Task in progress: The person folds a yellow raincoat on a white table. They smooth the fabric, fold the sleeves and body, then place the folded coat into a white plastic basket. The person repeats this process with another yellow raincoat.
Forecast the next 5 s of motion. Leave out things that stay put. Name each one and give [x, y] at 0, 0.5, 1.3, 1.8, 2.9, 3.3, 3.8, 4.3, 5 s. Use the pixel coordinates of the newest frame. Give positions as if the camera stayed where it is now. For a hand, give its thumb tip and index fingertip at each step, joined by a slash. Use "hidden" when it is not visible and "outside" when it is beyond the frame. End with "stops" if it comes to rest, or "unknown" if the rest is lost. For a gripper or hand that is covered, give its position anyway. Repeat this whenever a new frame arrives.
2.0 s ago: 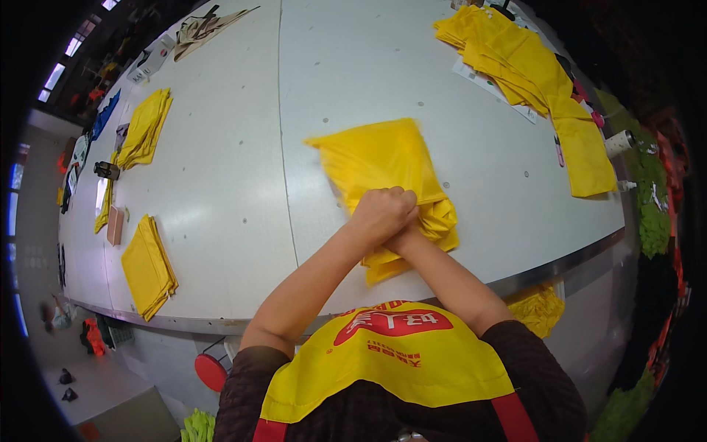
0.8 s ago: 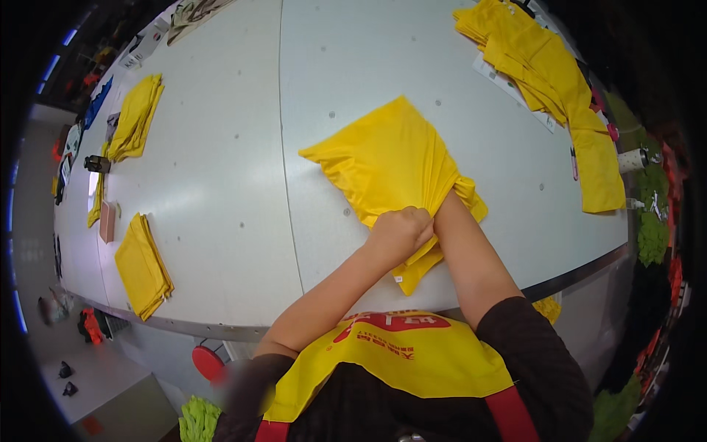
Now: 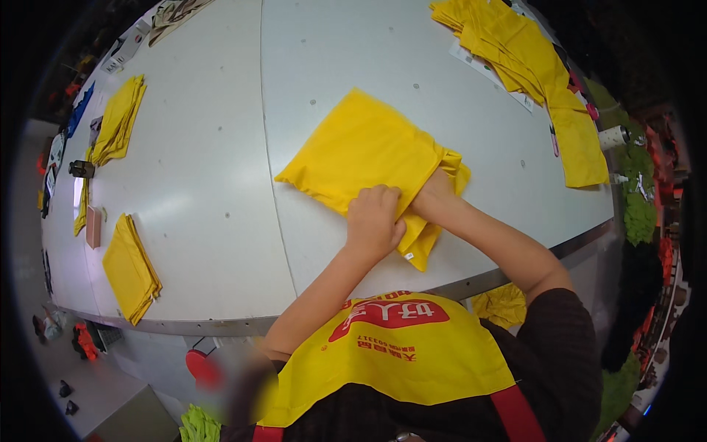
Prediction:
yellow pouch packed with a folded raincoat: [372, 168] [385, 172] [392, 171] [390, 168] [377, 177] [371, 176] [367, 182] stops
left hand: [399, 215]/[398, 194] [367, 219]/[370, 185] [346, 250]/[335, 234] [369, 251]/[366, 250] [379, 270]/[377, 256] [427, 258]/[428, 252] [423, 259]/[424, 255] [408, 243]/[404, 231] [415, 245]/[419, 234]
right hand: [391, 187]/[386, 161] [424, 203]/[430, 185] [413, 241]/[386, 214] [393, 231]/[384, 204] [382, 240]/[371, 234] [365, 234]/[345, 217] [411, 222]/[397, 190] [432, 220]/[431, 215] [432, 231]/[438, 237]

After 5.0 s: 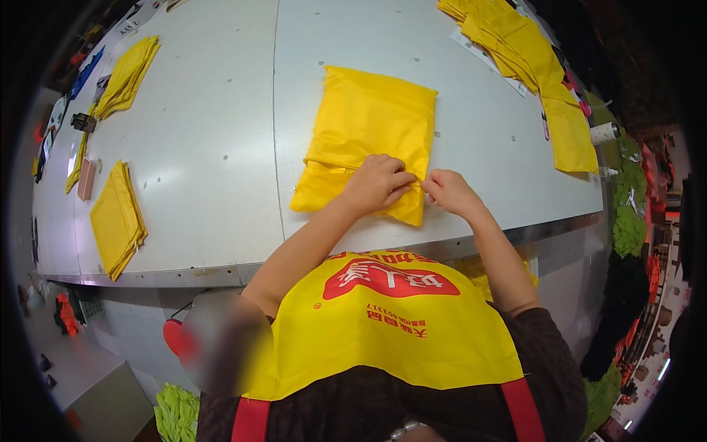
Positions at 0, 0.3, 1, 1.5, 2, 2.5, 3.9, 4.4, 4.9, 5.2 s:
yellow pouch packed with a folded raincoat: [369, 143] [371, 143] [364, 145] [381, 146] [403, 152] [385, 196] [256, 390] hidden hidden hidden
left hand: [408, 191]/[413, 181] [421, 198]/[415, 188] [421, 188]/[413, 186] [330, 165]/[326, 164] [393, 229]/[382, 192] [341, 257]/[317, 251] [328, 368]/[327, 365] [340, 317]/[339, 308] [497, 241]/[511, 215] [503, 245]/[512, 213]
right hand: [425, 182]/[430, 191] [425, 186]/[432, 193] [424, 190]/[419, 195] [434, 187]/[433, 191] [440, 191]/[435, 187] [423, 141]/[424, 120] [340, 319]/[330, 307] [448, 327]/[451, 323] [474, 319]/[476, 318] [502, 289]/[504, 285]

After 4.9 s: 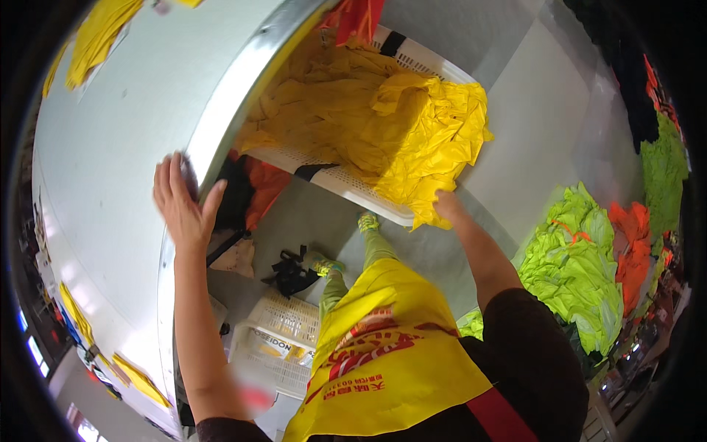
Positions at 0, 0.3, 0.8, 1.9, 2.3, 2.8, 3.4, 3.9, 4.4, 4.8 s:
yellow hooded raincoat: [414, 138] [418, 134] [413, 122] [206, 411] [192, 410] outside [223, 430] hidden [107, 253] [123, 242]
left hand: [219, 182]/[176, 153] [224, 181]/[174, 151] [225, 182]/[179, 152] outside outside outside [141, 438]/[136, 432] unknown
right hand: [434, 204]/[438, 199] [444, 137]/[443, 129] [438, 162]/[439, 158] [362, 263]/[333, 240] [234, 334]/[214, 322] unknown

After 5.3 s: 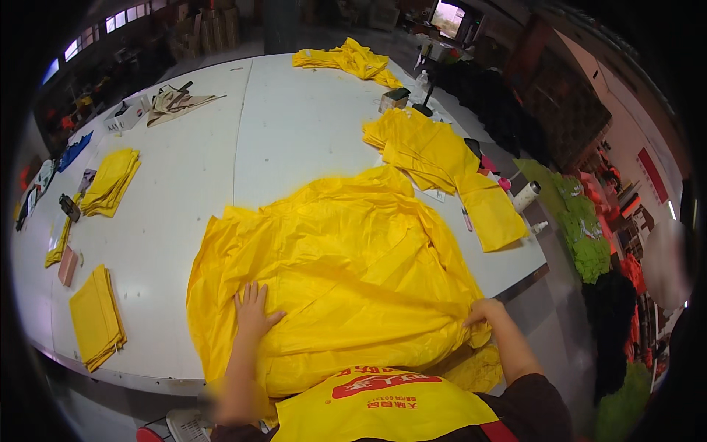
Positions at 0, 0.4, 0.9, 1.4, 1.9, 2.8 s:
yellow hooded raincoat: [337, 282] [330, 272] [313, 285] [324, 280] [333, 294] [336, 299]
left hand: [282, 312]/[263, 287] [337, 267]/[326, 251] [347, 272]/[336, 255] [342, 269]/[333, 250] [338, 344]/[336, 327] [269, 333]/[259, 322]
right hand: [463, 322]/[476, 314] [372, 171]/[376, 168] [337, 213]/[336, 205] [366, 235]/[360, 233] [370, 285]/[364, 272] [386, 299]/[372, 287]

